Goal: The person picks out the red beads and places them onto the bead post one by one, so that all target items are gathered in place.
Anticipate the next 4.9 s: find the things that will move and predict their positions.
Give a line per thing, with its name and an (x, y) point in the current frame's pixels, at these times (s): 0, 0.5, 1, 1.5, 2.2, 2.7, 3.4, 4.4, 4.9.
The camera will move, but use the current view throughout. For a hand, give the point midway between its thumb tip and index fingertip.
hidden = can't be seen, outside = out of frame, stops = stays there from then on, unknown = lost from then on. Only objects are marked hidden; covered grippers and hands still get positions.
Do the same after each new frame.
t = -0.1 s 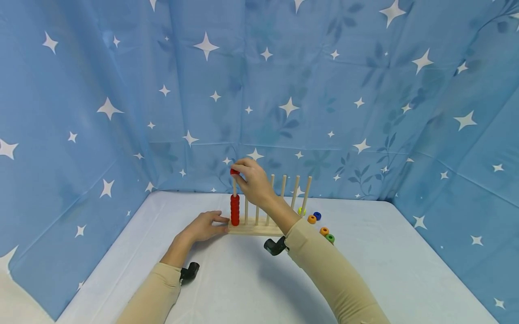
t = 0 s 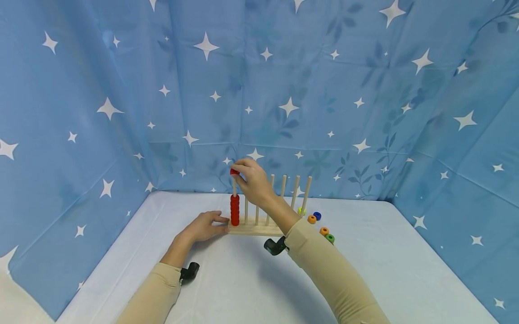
red bead: (235, 172) (235, 192) stops
right hand: (234, 172) (234, 172) (239, 172) (252, 180) (266, 197) (276, 197) (295, 194) (318, 206) (323, 218)

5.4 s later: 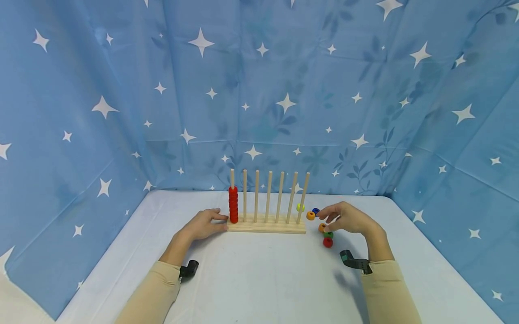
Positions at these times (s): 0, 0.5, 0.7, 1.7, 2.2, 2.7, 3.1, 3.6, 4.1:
red bead: (328, 242) (328, 242) (326, 243) (321, 243) (318, 241) (311, 229) (307, 220) (296, 208) (288, 195)
right hand: (325, 225) (330, 240) (330, 242) (325, 246) (321, 244) (312, 231) (308, 221) (297, 210) (290, 198)

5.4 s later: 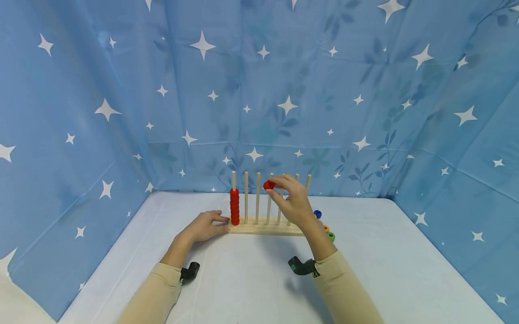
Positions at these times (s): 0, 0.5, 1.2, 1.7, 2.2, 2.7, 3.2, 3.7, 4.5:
red bead: (268, 185) (259, 176) (249, 169) (245, 168) (240, 168) (234, 170) (233, 171) (234, 174) (233, 179)
right hand: (270, 186) (260, 177) (251, 170) (247, 169) (240, 170) (235, 171) (235, 171) (234, 175) (234, 179)

